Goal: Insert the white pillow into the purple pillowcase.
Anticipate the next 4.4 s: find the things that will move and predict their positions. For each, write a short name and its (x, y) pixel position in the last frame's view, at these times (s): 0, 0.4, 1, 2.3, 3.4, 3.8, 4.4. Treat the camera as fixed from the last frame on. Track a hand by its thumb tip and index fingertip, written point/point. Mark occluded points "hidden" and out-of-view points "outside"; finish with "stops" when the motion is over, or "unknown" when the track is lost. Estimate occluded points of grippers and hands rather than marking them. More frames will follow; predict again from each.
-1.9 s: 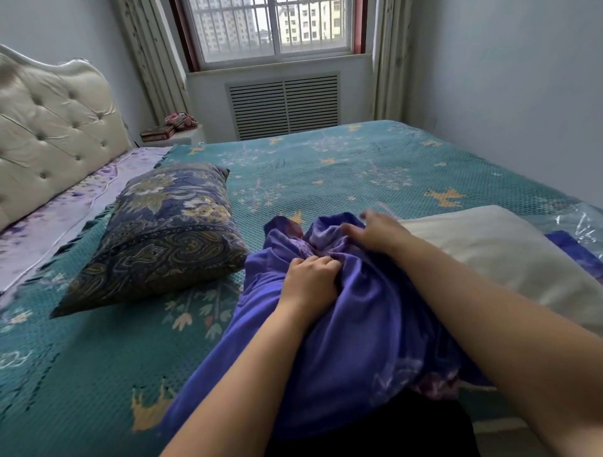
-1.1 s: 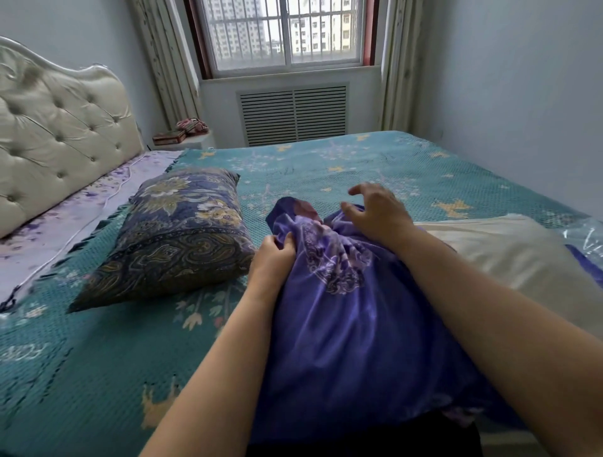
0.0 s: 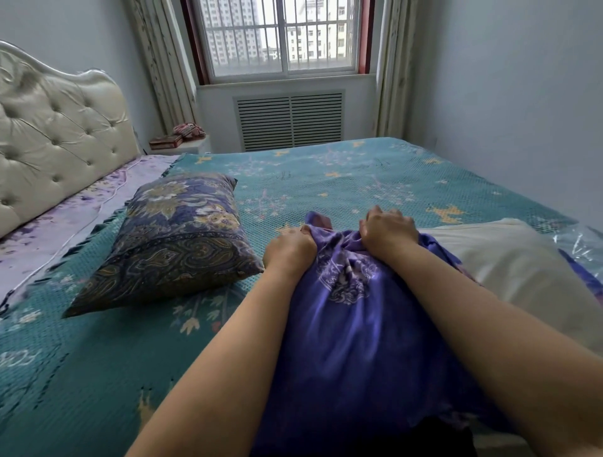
purple floral pillowcase: (363, 330) (359, 326) (369, 317) (350, 311) (373, 300) (358, 272) (264, 312)
white pillow: (499, 273) (499, 273) (499, 273) (501, 287) (560, 323) outside (419, 347)
left hand: (302, 226)/(294, 236) (291, 222)/(284, 245) (243, 213)/(244, 232) (332, 258)/(316, 240) (387, 371)/(367, 299) (308, 278)/(319, 249) (342, 294)/(304, 291)
right hand: (361, 219)/(374, 216) (353, 225)/(370, 235) (527, 198)/(524, 202) (397, 263)/(408, 257) (405, 356)/(412, 306) (435, 259)/(420, 245) (354, 286)/(368, 289)

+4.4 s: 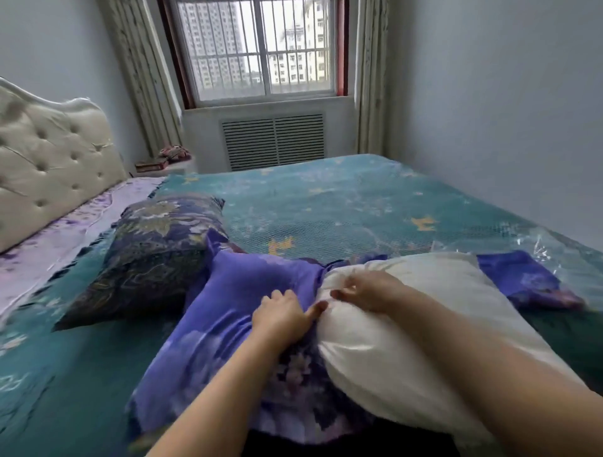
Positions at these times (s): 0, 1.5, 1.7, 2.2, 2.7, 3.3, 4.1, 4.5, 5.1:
purple floral pillowcase: (250, 320) (258, 342) (257, 352) (255, 345) (269, 365) (273, 359) (304, 354) (311, 346) (319, 336)
white pillow: (386, 339) (402, 358) (414, 369) (413, 362) (421, 366) (427, 379) (472, 321) (460, 303) (447, 259)
left hand: (321, 299)/(287, 300) (273, 382)/(271, 374) (264, 386)/(269, 382) (326, 384)/(310, 392) (228, 336)/(229, 345) (160, 325)/(170, 339) (163, 350)/(161, 357) (172, 335)/(166, 319) (281, 280)/(268, 264)
right hand: (331, 291)/(345, 294) (352, 294)/(345, 308) (350, 341)/(347, 342) (356, 385)/(344, 337) (343, 361)/(342, 357) (356, 366)/(355, 390) (350, 272)/(370, 277) (387, 268)/(392, 255) (347, 261)/(349, 267)

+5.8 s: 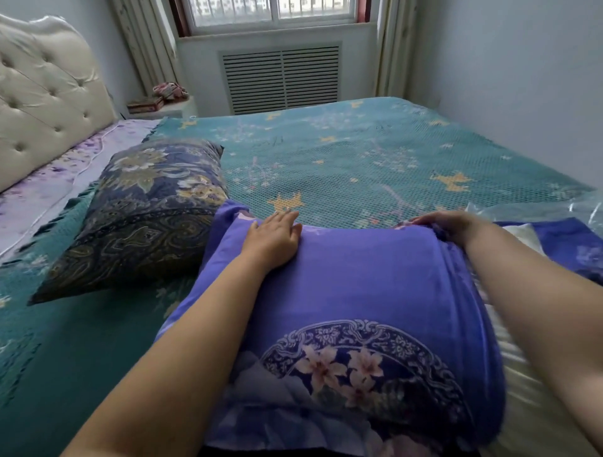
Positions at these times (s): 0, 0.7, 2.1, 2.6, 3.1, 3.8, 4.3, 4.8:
purple floral pillowcase: (344, 325) (343, 327) (365, 85) (338, 195) (348, 231) (368, 222) (344, 229) (346, 240)
white pillow: (514, 367) (537, 375) (498, 178) (389, 278) (493, 253) (367, 232) (344, 234) (345, 245)
left hand: (298, 223)/(295, 208) (292, 243)/(287, 232) (306, 85)/(313, 100) (356, 277)/(347, 228) (418, 301)/(417, 298) (349, 270)/(362, 237) (323, 303)/(329, 270) (360, 339)/(340, 343)
right hand: (413, 226)/(403, 231) (430, 250)/(443, 230) (356, 202)/(357, 184) (370, 261)/(366, 228) (433, 223)/(437, 226) (479, 285)/(470, 260) (454, 259)/(463, 263) (460, 303)/(469, 304)

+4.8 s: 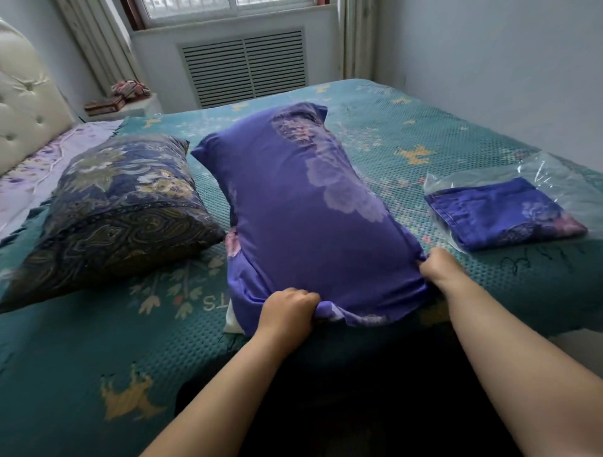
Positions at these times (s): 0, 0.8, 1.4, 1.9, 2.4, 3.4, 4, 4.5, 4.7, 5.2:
purple floral pillowcase: (306, 217) (290, 214) (292, 184) (310, 223) (305, 228) (304, 227) (336, 201) (267, 209) (226, 167) (264, 137)
white pillow: (306, 221) (300, 228) (297, 198) (310, 227) (305, 233) (304, 232) (336, 206) (309, 212) (262, 216) (290, 202)
left hand: (323, 307)/(306, 312) (318, 287)/(308, 274) (317, 297)/(309, 300) (297, 327)/(321, 317) (250, 310)/(253, 304) (314, 319)/(294, 262) (338, 318)/(336, 306) (318, 275)/(287, 239) (267, 262)/(217, 257) (264, 295)/(256, 237)
right hand: (417, 264)/(426, 265) (350, 235)/(355, 248) (397, 274)/(393, 269) (367, 238)/(355, 231) (316, 293)/(323, 242) (368, 248)/(396, 259) (370, 222)/(375, 219) (351, 236)/(341, 256) (310, 275)/(331, 286) (358, 217)/(370, 215)

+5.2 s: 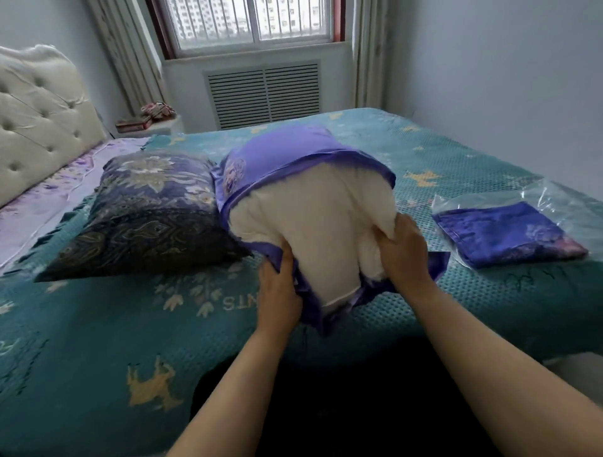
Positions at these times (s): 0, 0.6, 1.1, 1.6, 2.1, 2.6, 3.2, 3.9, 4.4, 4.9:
purple floral pillowcase: (297, 155) (347, 193) (348, 197) (339, 198) (335, 193) (332, 193) (334, 285) (355, 279) (341, 269) (344, 255)
white pillow: (316, 212) (360, 245) (362, 248) (353, 248) (347, 242) (357, 240) (350, 235) (355, 221) (349, 215) (347, 221)
left hand: (288, 295)/(283, 242) (294, 239)/(300, 224) (314, 230)/(318, 223) (307, 256)/(303, 246) (293, 256)/(271, 259) (296, 271)/(298, 272) (306, 285)/(304, 264) (332, 274)/(323, 260) (404, 287)/(396, 270) (366, 280)/(360, 262)
right hand: (377, 227)/(387, 226) (338, 260)/(345, 236) (341, 255)/(352, 232) (386, 218)/(399, 190) (347, 229)/(347, 208) (320, 346)/(333, 271) (343, 213)/(349, 209) (353, 197)/(354, 197) (342, 188)/(348, 191) (349, 207)/(357, 199)

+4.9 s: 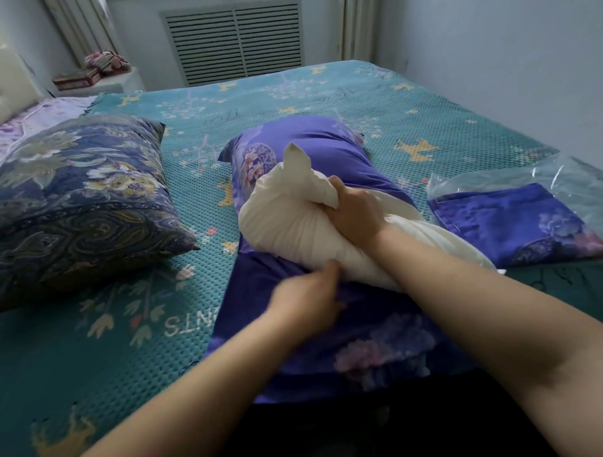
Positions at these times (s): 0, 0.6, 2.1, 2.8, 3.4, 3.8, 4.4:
purple floral pillowcase: (311, 264) (309, 230) (308, 200) (316, 182) (318, 286) (322, 285) (324, 259)
white pillow: (316, 217) (365, 236) (337, 252) (330, 232) (327, 212) (326, 202) (320, 209)
left hand: (339, 298)/(332, 273) (296, 236)/(310, 201) (253, 255)/(256, 243) (369, 287)/(379, 226) (313, 226)/(296, 200) (338, 241)/(334, 213) (342, 252)/(329, 255)
right hand: (318, 198)/(329, 186) (319, 249)/(316, 249) (355, 277)/(371, 239) (405, 221)/(409, 191) (382, 204)/(350, 242) (365, 215)/(334, 217) (375, 216)/(364, 194)

